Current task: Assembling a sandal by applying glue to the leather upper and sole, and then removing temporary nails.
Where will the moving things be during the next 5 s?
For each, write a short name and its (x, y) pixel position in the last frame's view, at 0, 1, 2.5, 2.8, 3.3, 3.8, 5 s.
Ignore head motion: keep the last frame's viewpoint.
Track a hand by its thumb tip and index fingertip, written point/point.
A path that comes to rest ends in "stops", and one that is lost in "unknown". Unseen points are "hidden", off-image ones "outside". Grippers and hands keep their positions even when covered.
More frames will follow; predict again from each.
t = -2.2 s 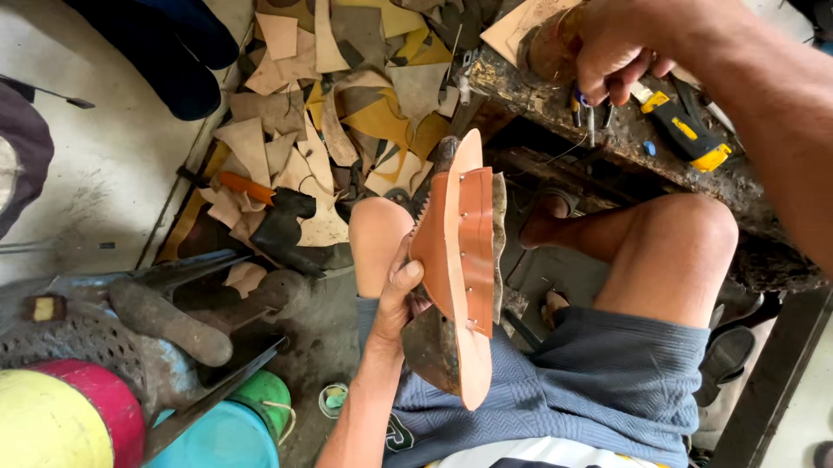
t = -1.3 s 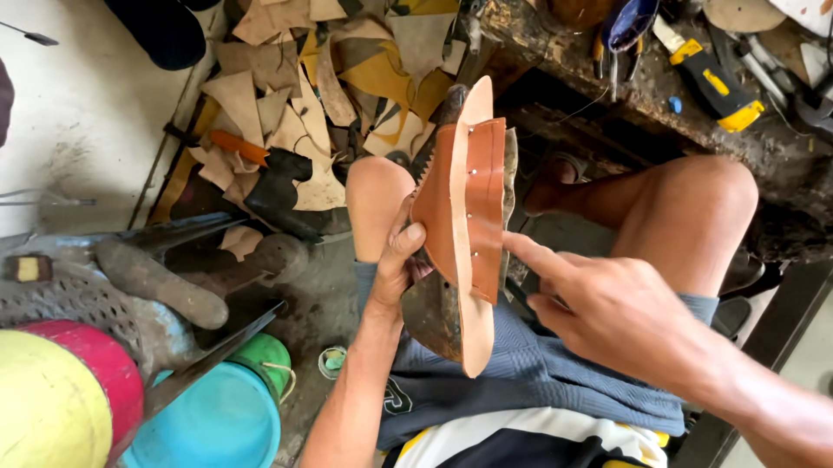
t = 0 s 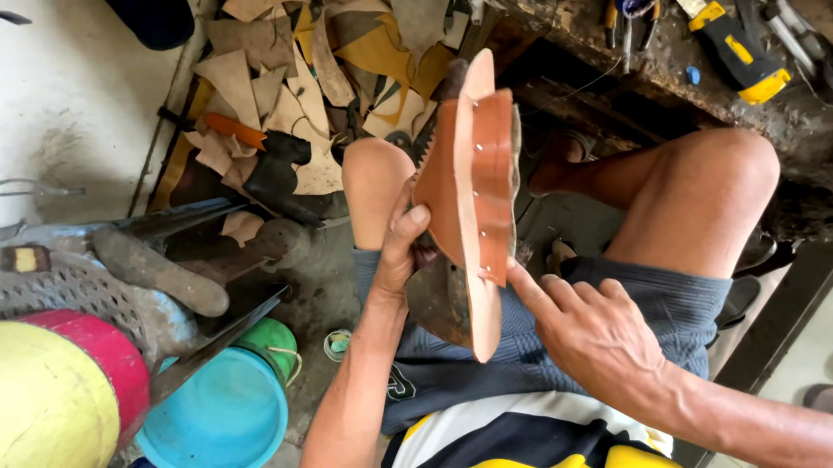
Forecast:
brown leather sandal on a shoe last: (470, 204) (464, 203) (463, 197) (458, 202) (451, 203) (454, 208) (459, 215)
left hand: (424, 209)/(440, 174) (419, 206)/(433, 164) (415, 204)/(428, 157) (405, 206)/(424, 164) (403, 205)/(427, 174) (402, 203)/(437, 161) (410, 210)/(437, 166)
right hand: (552, 306)/(516, 263) (523, 290)/(501, 249) (643, 2)/outside (640, 14)/outside outside (556, 254)/(513, 141) (491, 261)/(503, 119)

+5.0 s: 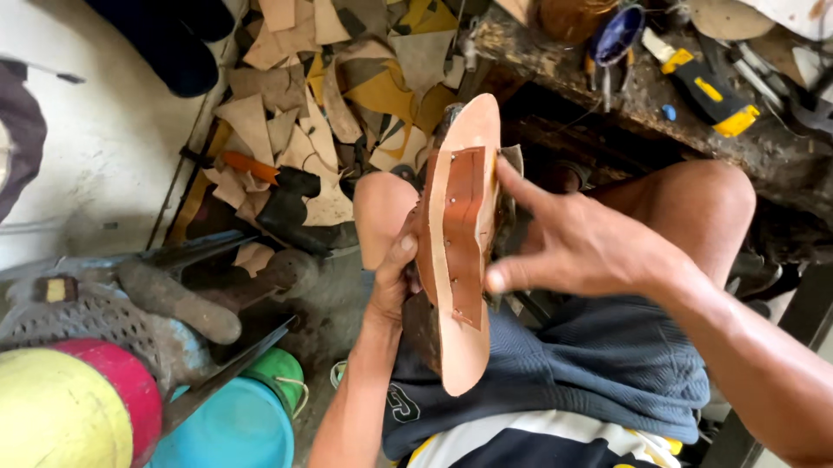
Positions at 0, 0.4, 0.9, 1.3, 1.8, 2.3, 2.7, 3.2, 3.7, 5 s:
right hand: (487, 283)/(497, 155) (483, 277)/(498, 138) (477, 289)/(491, 145) (475, 283)/(491, 153) (499, 270)/(482, 153) (589, 71)/(612, 42) (602, 64)/(615, 47) (564, 208)/(558, 134) (478, 367)/(482, 215) (477, 415)/(485, 244)

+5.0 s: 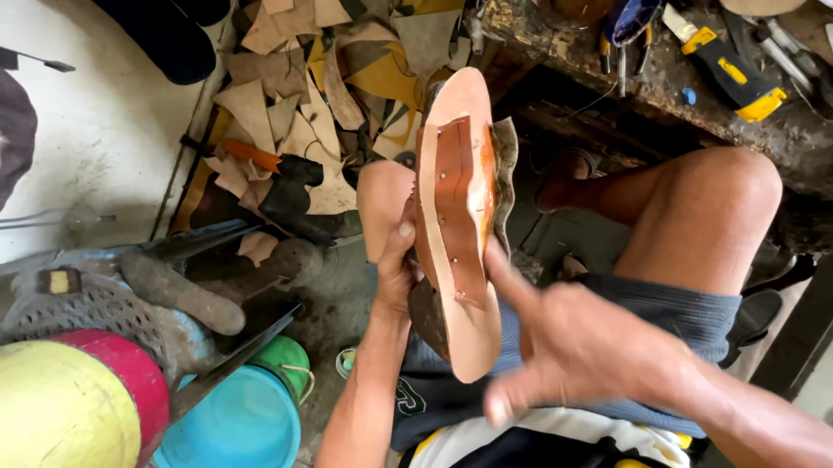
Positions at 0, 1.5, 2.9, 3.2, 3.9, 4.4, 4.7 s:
right hand: (481, 416)/(490, 238) (503, 311)/(495, 154) unknown

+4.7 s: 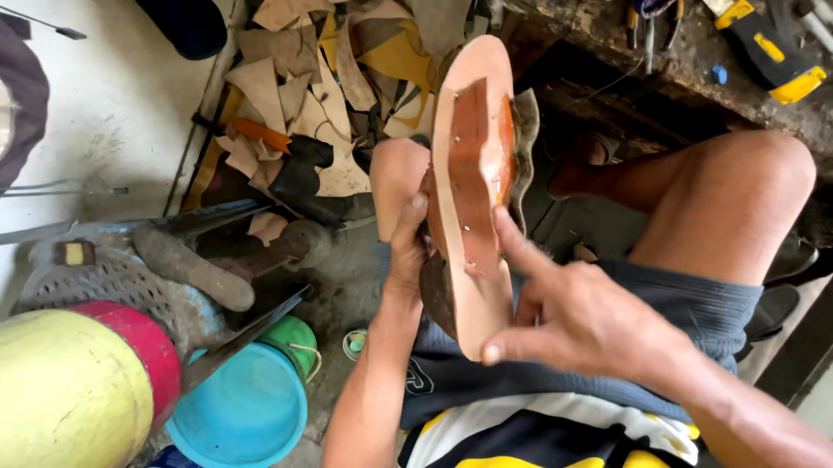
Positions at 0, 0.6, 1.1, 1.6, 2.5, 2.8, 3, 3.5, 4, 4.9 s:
brown leather sandal on a shoe last: (472, 196) (472, 198) (471, 198) (271, 147) (393, 161) (431, 194) (436, 195) (455, 199) (473, 195) (471, 191)
left hand: (424, 196)/(451, 168) (422, 199)/(451, 173) (423, 201)/(450, 168) (313, 161)/(341, 94) (371, 164)/(397, 121) (422, 188)/(436, 139) (433, 193)/(453, 145) (410, 192)/(438, 148) (432, 187)/(469, 170) (431, 186)/(437, 154)
right hand: (487, 363)/(501, 214) (472, 386)/(495, 218) (475, 359)/(493, 199) (713, 278)/(630, 212) (621, 28)/outside unknown

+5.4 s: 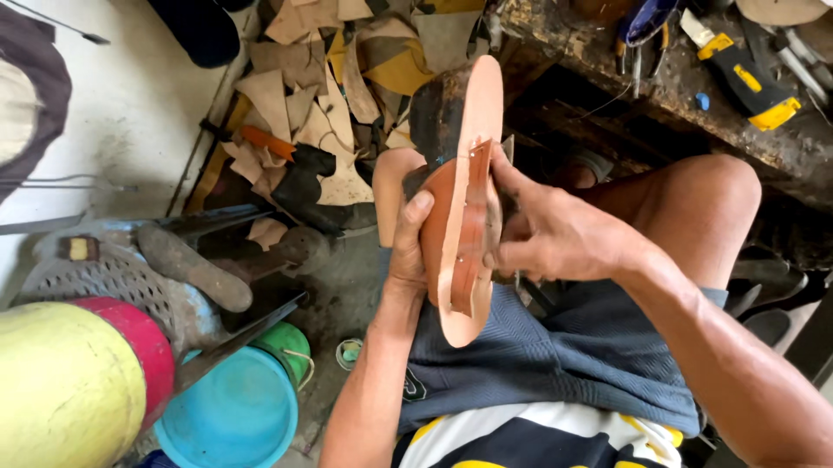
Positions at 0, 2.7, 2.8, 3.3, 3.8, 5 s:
brown leather sandal on a shoe last: (465, 202) (448, 191) (448, 190) (448, 193) (444, 189) (445, 185)
left hand: (426, 195)/(439, 173) (397, 189)/(422, 155) (395, 189)/(438, 154) (394, 187)/(404, 159) (395, 188)/(403, 163) (392, 190)/(400, 157)
right hand: (500, 266)/(489, 143) (537, 304)/(504, 220) (499, 341)/(462, 246) (471, 311)/(442, 239) (446, 402)/(432, 298) (443, 365)/(437, 270)

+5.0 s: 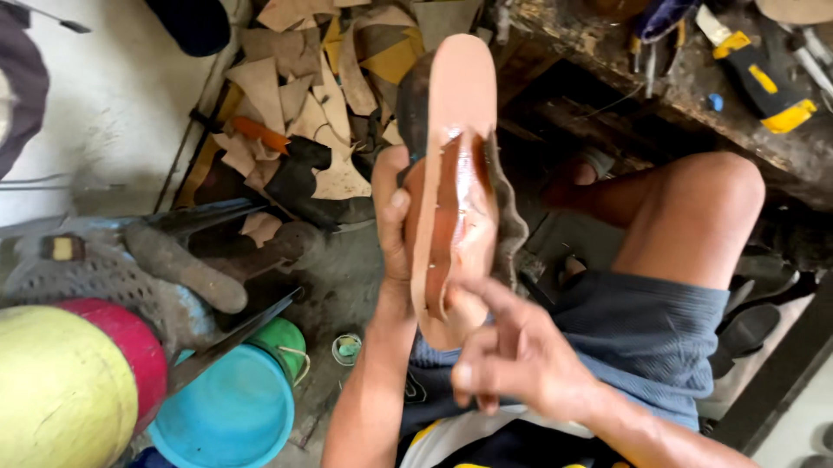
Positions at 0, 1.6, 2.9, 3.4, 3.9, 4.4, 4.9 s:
left hand: (401, 197)/(408, 161) (407, 180)/(451, 158) (417, 195)/(469, 177) (415, 194)/(414, 166) (413, 195)/(413, 162) (426, 196)/(436, 170) (415, 189)/(413, 157)
right hand: (455, 381)/(446, 278) (695, 35)/outside (517, 346)/(500, 218) (517, 326)/(491, 196) (529, 365)/(493, 228) (510, 357)/(501, 214) (489, 387)/(486, 254)

